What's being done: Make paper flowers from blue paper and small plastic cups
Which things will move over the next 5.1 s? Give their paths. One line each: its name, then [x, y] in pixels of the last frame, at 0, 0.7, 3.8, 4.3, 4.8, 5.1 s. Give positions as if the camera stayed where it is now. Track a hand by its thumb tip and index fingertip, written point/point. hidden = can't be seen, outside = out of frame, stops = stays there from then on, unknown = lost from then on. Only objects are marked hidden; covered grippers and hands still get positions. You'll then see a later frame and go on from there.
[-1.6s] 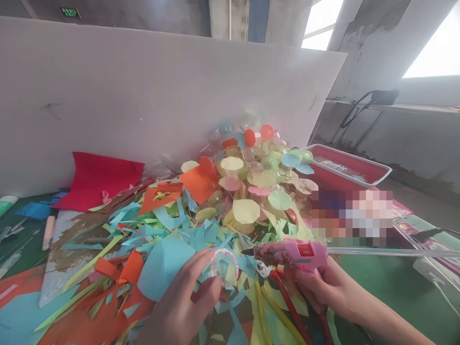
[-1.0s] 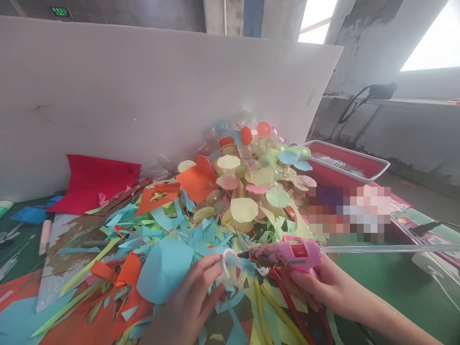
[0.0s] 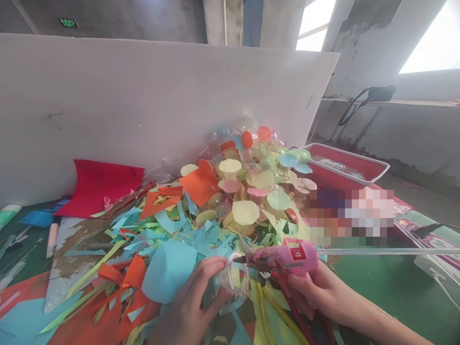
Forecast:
pink hot glue gun: [289, 257] [285, 257] [334, 278] stops
small clear plastic cup: [236, 273] [234, 276] [65, 238] outside [17, 226] [44, 226]
light blue paper piece: [169, 270] [169, 270] [169, 270] [169, 270] [169, 270] [158, 278]
left hand: [224, 286]/[225, 269] [226, 288]/[227, 269] [35, 278]/[68, 231] outside/[7, 230] outside/[31, 220] [16, 256]/[52, 218]

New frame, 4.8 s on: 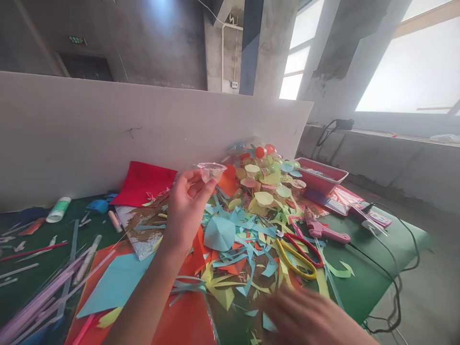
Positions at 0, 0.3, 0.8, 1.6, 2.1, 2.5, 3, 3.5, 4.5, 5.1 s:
small clear plastic cup: [211, 172] [214, 175] [220, 176] [265, 214] [266, 214] [263, 214] [266, 217] [270, 217] [275, 221] [269, 225]
light blue paper piece: [219, 234] [212, 236] [230, 220] [290, 199] [284, 205] [279, 204] [283, 211] [287, 211] [292, 218] [285, 221]
left hand: [215, 179]/[205, 174] [217, 181]/[206, 175] [223, 182]/[213, 177] [271, 220]/[262, 212] [269, 221]/[262, 215] [269, 221]/[262, 215] [269, 224]/[263, 215] [271, 225]/[269, 214] [274, 229]/[273, 216] [271, 225]/[263, 222]
right hand: [257, 296]/[246, 280] [212, 253]/[212, 230] [233, 237]/[224, 233] [293, 207]/[277, 199] [287, 215]/[270, 199] [285, 225]/[267, 202] [292, 221]/[271, 201] unknown

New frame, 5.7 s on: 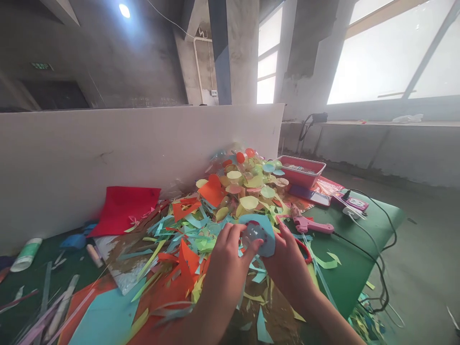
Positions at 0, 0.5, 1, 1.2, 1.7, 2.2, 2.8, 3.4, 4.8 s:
small clear plastic cup: [252, 235] [262, 240] [264, 241] [257, 232] [245, 229] [236, 224] [232, 223] [241, 229] [251, 237]
light blue paper piece: [259, 234] [268, 239] [270, 239] [262, 232] [249, 227] [242, 223] [237, 220] [246, 227] [254, 232]
scissors with yellow and red handles: [300, 250] [300, 250] [300, 250] [300, 250] [275, 246] [271, 239] [283, 249] [279, 257] [282, 258]
left hand: [255, 238]/[249, 233] [263, 247]/[258, 235] [264, 246]/[261, 233] [256, 240]/[255, 227] [240, 237]/[244, 225] [234, 228]/[235, 217] [238, 223]/[230, 216] [245, 233]/[238, 225] [252, 246]/[257, 230]
right hand: [278, 222]/[250, 228] [274, 227]/[250, 228] [269, 234]/[252, 225] [294, 225]/[268, 216] [291, 257]/[284, 257] [284, 248]/[283, 250] [285, 274]/[274, 255] [276, 277]/[279, 283] [285, 279]/[284, 286]

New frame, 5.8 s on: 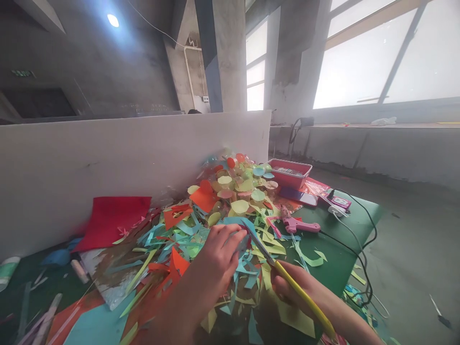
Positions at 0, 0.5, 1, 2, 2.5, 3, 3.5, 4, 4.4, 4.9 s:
small clear plastic cup: [240, 239] [239, 236] [239, 237] [238, 237] [241, 239] [245, 240] [244, 239] [243, 237] [241, 233] [212, 223]
light blue paper piece: [239, 228] [239, 225] [240, 226] [239, 227] [240, 228] [246, 230] [245, 228] [244, 227] [241, 223] [209, 213]
scissors with yellow and red handles: [272, 262] [271, 261] [269, 262] [267, 259] [267, 259] [269, 257] [270, 258] [272, 257] [271, 254] [242, 231]
left hand: [230, 250]/[250, 236] [228, 248]/[248, 234] [226, 249]/[248, 236] [236, 244]/[249, 238] [238, 248]/[247, 240] [236, 248]/[249, 246] [236, 247]/[251, 246] [235, 247]/[249, 248] [228, 244]/[246, 246] [211, 232]/[219, 229]
right hand: [270, 277]/[278, 290] [266, 268]/[284, 292] [271, 279]/[269, 288] [268, 261]/[275, 296] [269, 261]/[276, 297] [272, 275]/[274, 288] [268, 263]/[283, 293] [268, 262]/[284, 289] [270, 264]/[282, 285] [239, 232]/[263, 254]

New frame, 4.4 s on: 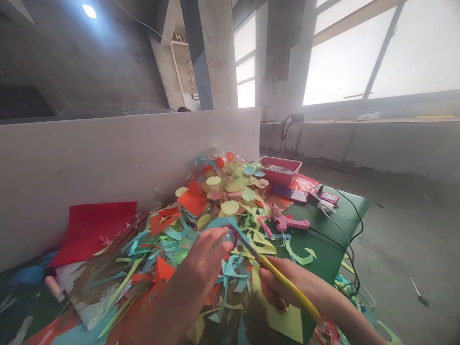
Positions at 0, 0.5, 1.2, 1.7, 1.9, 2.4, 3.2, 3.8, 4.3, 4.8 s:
small clear plastic cup: [227, 239] [199, 231] [206, 217] [215, 199] [214, 200] [212, 202] [211, 203] [206, 200] [214, 203] [210, 201]
light blue paper piece: [227, 228] [196, 220] [205, 209] [217, 193] [216, 194] [213, 195] [212, 196] [211, 193] [217, 196] [214, 194]
scissors with yellow and red handles: [259, 258] [229, 235] [231, 225] [235, 209] stops
left hand: [213, 252]/[232, 252] [196, 239]/[205, 235] [203, 228]/[212, 221] [211, 204]/[220, 202] [209, 206]/[219, 204] [201, 210]/[219, 207] [200, 213]/[216, 211] [205, 207]/[213, 206] [209, 211]/[221, 211] [202, 210]/[218, 208]
right hand: [256, 270]/[271, 290] [226, 237]/[251, 258] [228, 229]/[244, 240] [233, 213]/[242, 226] [231, 214]/[244, 227] [232, 217]/[245, 226] [234, 217]/[243, 228] [235, 219]/[244, 227] [234, 217]/[242, 228] [232, 220]/[248, 224]

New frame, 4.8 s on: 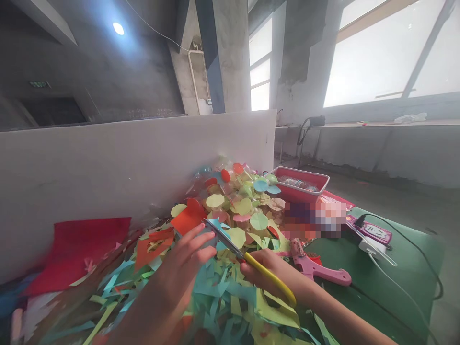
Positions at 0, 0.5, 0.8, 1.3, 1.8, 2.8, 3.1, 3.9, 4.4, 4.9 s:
small clear plastic cup: [206, 239] [208, 236] [211, 239] [209, 240] [206, 236] [218, 233] [218, 233] hidden hidden hidden
scissors with yellow and red handles: [241, 255] [242, 254] [242, 256] [241, 257] [242, 252] [232, 264] [229, 267] [231, 270] [230, 268] [230, 265]
left hand: [192, 258]/[214, 256] [188, 259]/[215, 259] [190, 263]/[219, 266] [192, 265]/[220, 267] [190, 258]/[210, 258] [192, 272]/[186, 246] [196, 270]/[198, 254] [191, 264]/[197, 273] [193, 261]/[197, 268] [188, 248]/[187, 261]
right hand: [235, 275]/[259, 279] [240, 275]/[250, 276] [238, 275]/[247, 277] [237, 275]/[254, 281] [235, 269]/[259, 276] [243, 276]/[246, 264] stops

